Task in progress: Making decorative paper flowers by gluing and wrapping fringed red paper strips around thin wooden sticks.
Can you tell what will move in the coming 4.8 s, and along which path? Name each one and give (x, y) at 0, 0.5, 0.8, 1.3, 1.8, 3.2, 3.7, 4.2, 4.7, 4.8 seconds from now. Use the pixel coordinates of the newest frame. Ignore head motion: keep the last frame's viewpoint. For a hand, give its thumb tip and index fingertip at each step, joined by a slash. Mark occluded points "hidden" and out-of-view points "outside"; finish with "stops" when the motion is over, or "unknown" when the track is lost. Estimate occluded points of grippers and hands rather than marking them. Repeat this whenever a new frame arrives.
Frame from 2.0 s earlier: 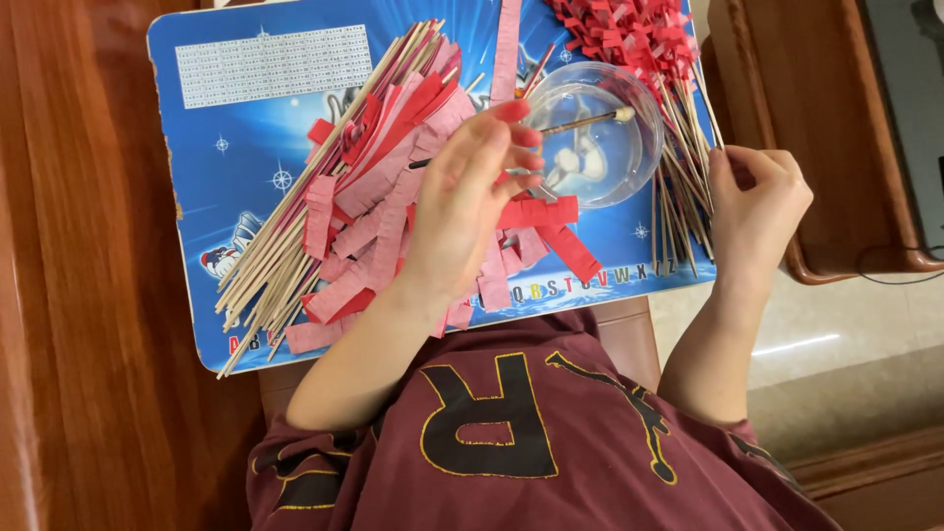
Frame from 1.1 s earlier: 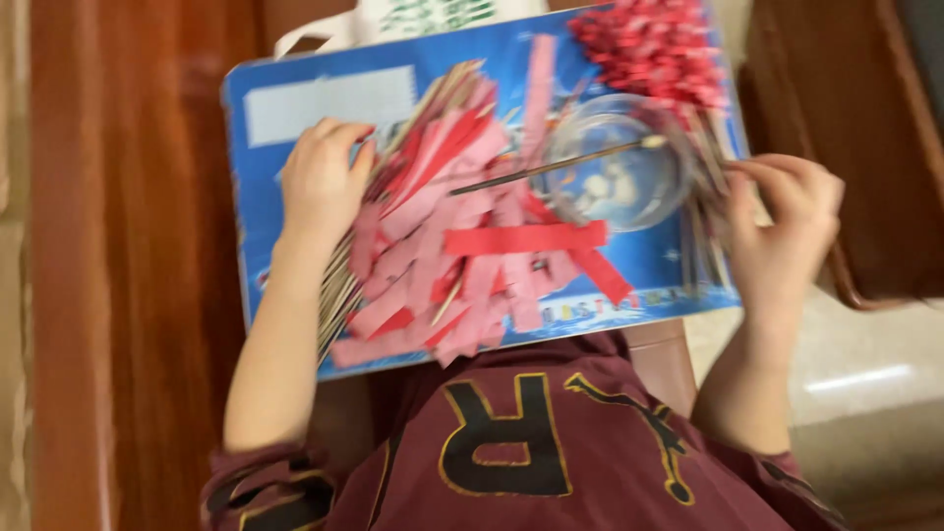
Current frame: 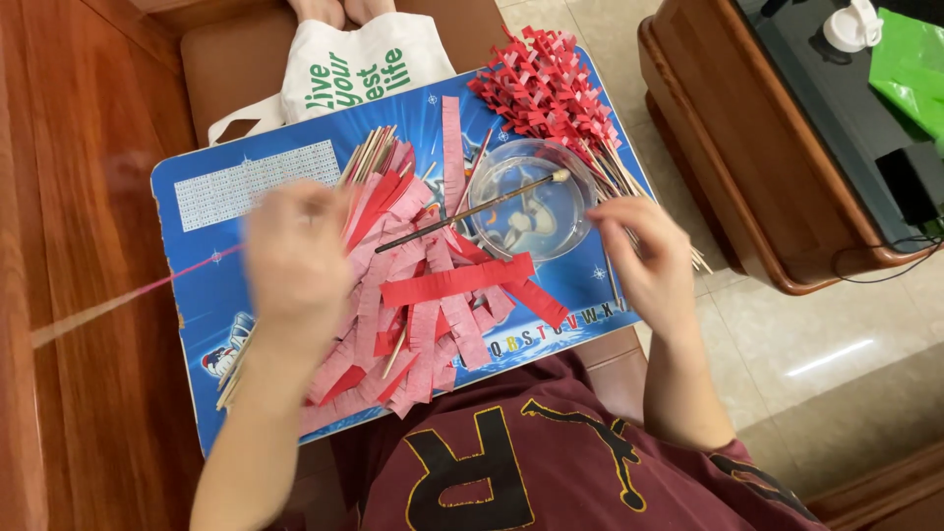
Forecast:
thin pink-dyed wooden stick: (184, 273) (541, 184) (716, 140) (643, 204) (719, 188) (595, 180) (578, 158) (488, 232) (507, 205) (506, 207)
fringed red paper strip with pink back: hidden hidden hidden hidden hidden (229, 189) (287, 260) (456, 332) (484, 355) (487, 351)
fringed red paper strip: hidden hidden hidden hidden hidden (297, 248) (274, 371) stops
left hand: (345, 216)/(355, 192) (530, 328)/(545, 301) (377, 190)/(376, 168) (380, 192)/(372, 176) (387, 183)/(384, 173) (180, 154)/(175, 161) (259, 209)/(236, 198) (488, 394)/(492, 383) (507, 404)/(525, 373) (508, 419)/(514, 370)
right hand: (610, 223)/(602, 212) (557, 295)/(551, 276) (653, 227)/(647, 230) (607, 211)/(602, 205) (612, 220)/(608, 212) (552, 241)/(549, 250) (529, 259)/(527, 270) (513, 282)/(508, 298) (521, 269)/(513, 290) (519, 270)/(511, 292)

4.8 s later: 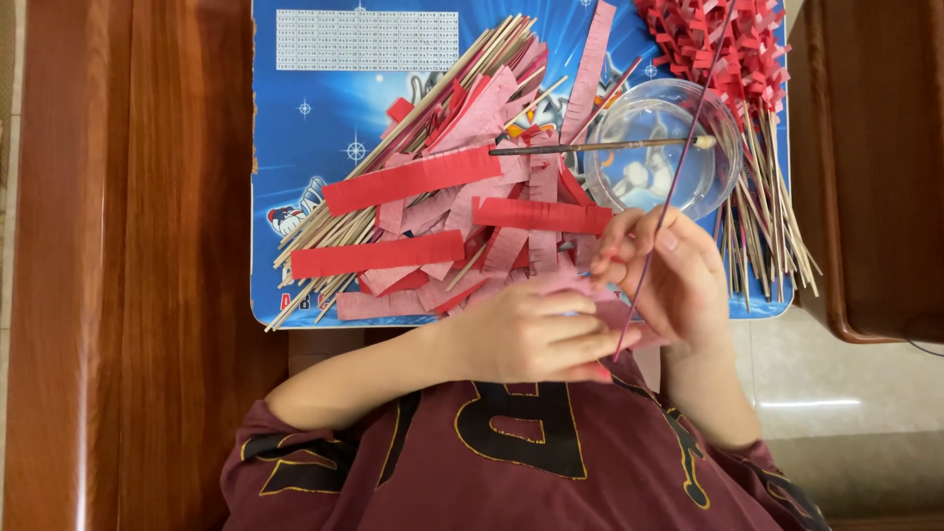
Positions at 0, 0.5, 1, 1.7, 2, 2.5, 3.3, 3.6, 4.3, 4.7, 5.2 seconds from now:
thin pink-dyed wooden stick: (684, 155) (659, 167) (678, 155) (733, 156) (805, 91) (812, 107) (863, 163) (836, 239) (706, 332) (824, 217) (753, 189)
fringed red paper strip with pink back: (602, 307) (558, 294) (583, 343) (600, 288) (557, 277) (553, 258) (561, 273) (562, 262) (601, 252) (651, 182) (771, 109)
left hand: (600, 381)/(632, 336) (583, 346)/(603, 329) (585, 363)/(578, 347) (578, 252)/(575, 229) (538, 235)/(535, 221) (533, 234)/(534, 211) (537, 223)/(540, 212) (534, 200)/(535, 193) (586, 227)/(594, 214) (638, 109)/(639, 102) (757, 50)/(767, 29)
right hand: (669, 232)/(646, 252) (646, 244)/(624, 264) (643, 252)/(619, 267) (688, 210)/(664, 222) (697, 109)/(690, 97) (685, 117)/(675, 106) (703, 149)/(686, 135) (686, 196)/(673, 162) (668, 250)/(637, 193) (819, 195)/(837, 144) (743, 225)/(764, 187)

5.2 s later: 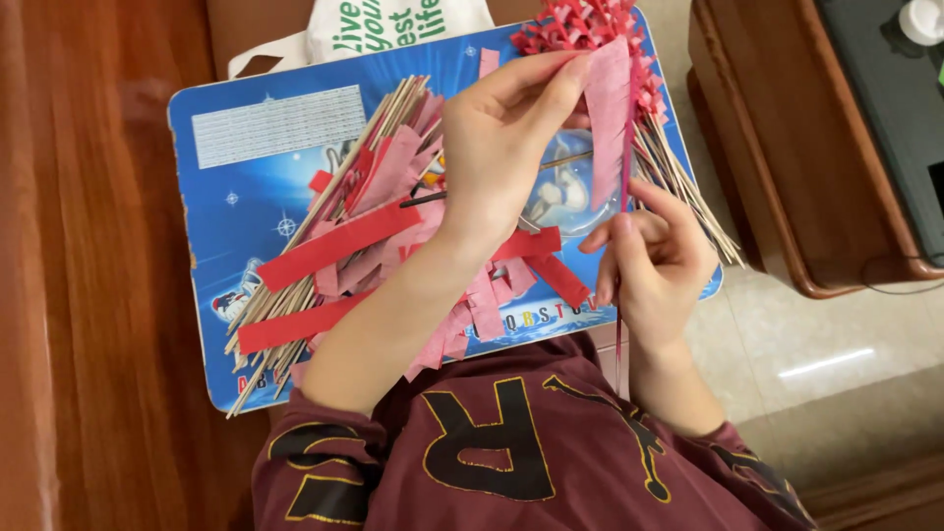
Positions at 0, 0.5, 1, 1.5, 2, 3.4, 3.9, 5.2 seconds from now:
thin pink-dyed wooden stick: (625, 184) (611, 196) (612, 196) (614, 203) (601, 211) (594, 195) (588, 197) (584, 200)
fringed red paper strip with pink back: (606, 118) (639, 111) (640, 111) (635, 120) (624, 156) (612, 151) (602, 157) (604, 139)
left hand: (575, 75)/(583, 54) (583, 87)/(596, 62) (578, 103)/(590, 64) (585, 114)/(599, 89) (584, 131)/(599, 110) (572, 113)/(579, 79) (564, 115)/(574, 85) (567, 119)/(580, 89)
right hand: (626, 217)/(633, 181) (612, 223)/(616, 186) (620, 227)/(621, 192) (618, 236)/(622, 201) (608, 238)/(610, 204) (592, 216)/(592, 194) (595, 222)/(591, 192) (597, 216)/(564, 202)

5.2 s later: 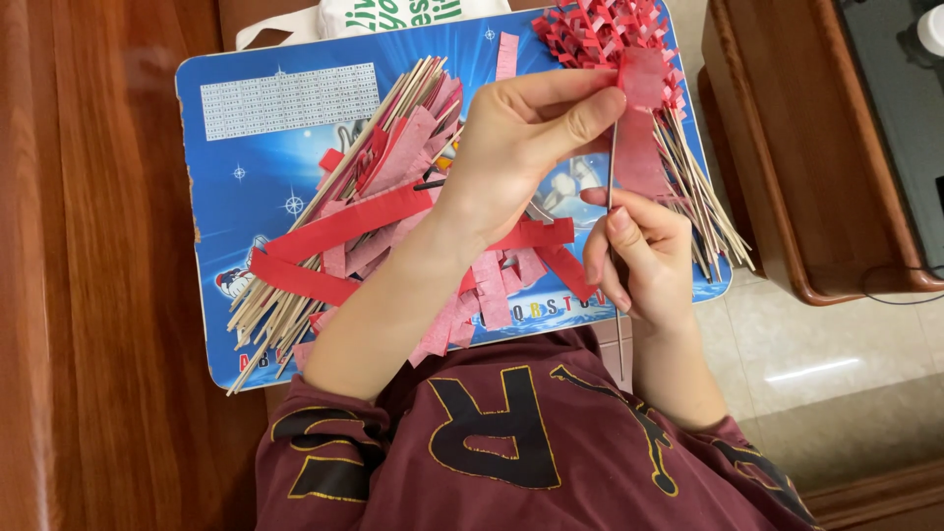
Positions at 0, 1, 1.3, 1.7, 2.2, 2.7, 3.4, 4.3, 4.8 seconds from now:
thin pink-dyed wooden stick: (611, 192) (604, 175) (601, 178) (606, 169) (597, 168) (598, 166) (589, 174) (558, 158) (561, 156)
fringed red paper strip with pink back: (639, 130) (627, 124) (622, 122) (630, 114) (619, 109) (620, 106) (610, 123) (564, 117) (565, 107)
left hand: (603, 107)/(617, 77) (580, 92)/(590, 67) (585, 99)/(591, 76) (600, 99)/(605, 76) (591, 98)/(597, 82) (588, 113)/(601, 100) (575, 154)/(590, 131) (534, 114)/(557, 97) (544, 124)/(568, 104)
right hand: (621, 209)/(587, 194) (596, 223)/(610, 215) (600, 225)/(604, 221) (604, 217)/(600, 217) (600, 219)/(594, 222) (606, 219)/(589, 220) (606, 235)/(588, 242) (581, 222)/(550, 234) (587, 229)/(552, 252)

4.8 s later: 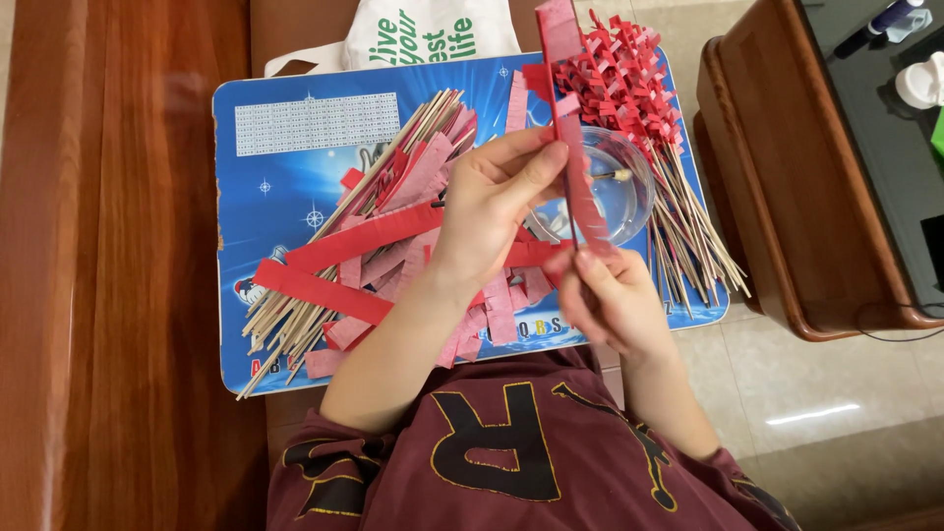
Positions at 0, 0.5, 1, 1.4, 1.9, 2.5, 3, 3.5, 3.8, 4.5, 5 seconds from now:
thin pink-dyed wooden stick: (566, 184) (556, 182) (565, 186) (567, 190) (556, 177) (540, 181) (542, 190) (565, 203) (561, 199) (556, 185) (563, 178)
fringed red paper strip with pink back: (572, 140) (565, 145) (575, 158) (570, 147) (555, 143) (533, 143) (534, 147) (557, 156) (551, 150) (545, 138) (550, 133)
left hand: (553, 155)/(574, 137) (542, 148)/(553, 139) (549, 165)/(570, 151) (555, 178)/(569, 164) (546, 164)/(559, 155) (528, 168)/(544, 159) (528, 174)/(540, 164) (554, 180)/(566, 176) (540, 170)/(558, 169) (535, 155)/(548, 145) (543, 156)/(567, 149)
right hand: (589, 253)/(556, 274) (569, 250)/(544, 250) (583, 256)/(551, 274) (590, 252)/(555, 279) (582, 240)/(563, 244) (612, 192)/(600, 180) (645, 179)/(616, 182) (637, 211)/(598, 205) (632, 213)/(602, 213) (582, 239)/(582, 224) (590, 250)/(584, 235)

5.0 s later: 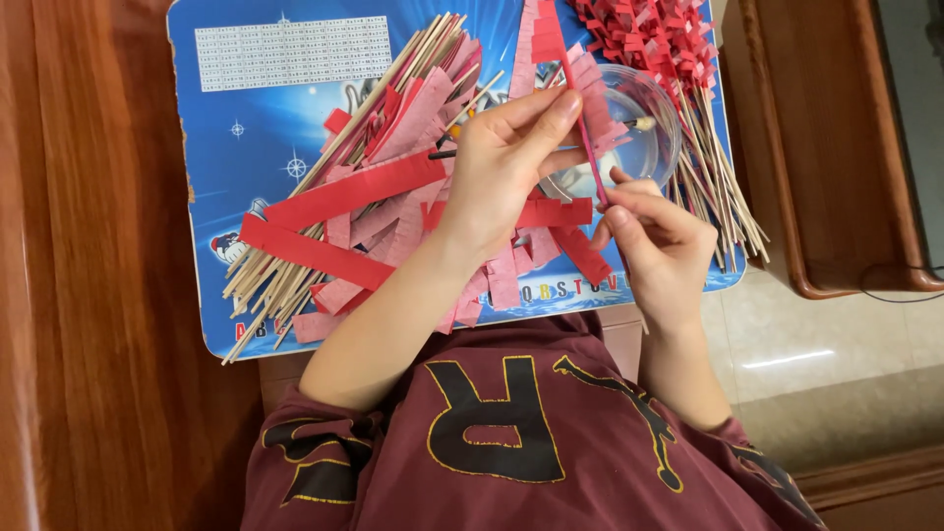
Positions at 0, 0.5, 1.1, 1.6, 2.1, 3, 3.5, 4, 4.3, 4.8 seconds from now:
thin pink-dyed wooden stick: (584, 130) (593, 132) (610, 131) (614, 131) (631, 134) (628, 140) (631, 148) (632, 149) (582, 134) (597, 110)
fringed red paper strip with pink back: (575, 74) (582, 70) (611, 86) (614, 89) (648, 82) (641, 83) (650, 84) (655, 88) (577, 77) (582, 30)
left hand: (564, 103)/(592, 95) (584, 112)/(606, 114) (607, 164)/(629, 147) (610, 164)/(634, 136) (617, 174)/(640, 149) (615, 188)/(625, 171) (628, 203)/(624, 187) (630, 205)/(620, 187) (600, 158)/(583, 144) (493, 114)/(497, 80)
right hand: (606, 214)/(600, 197) (607, 209)/(608, 192) (639, 212)/(613, 206) (610, 206)/(605, 191) (610, 216)/(585, 221) (703, 217)/(658, 169) (734, 218)/(671, 169) (764, 195)/(677, 176) (600, 216)/(592, 202) (608, 201)/(607, 194)

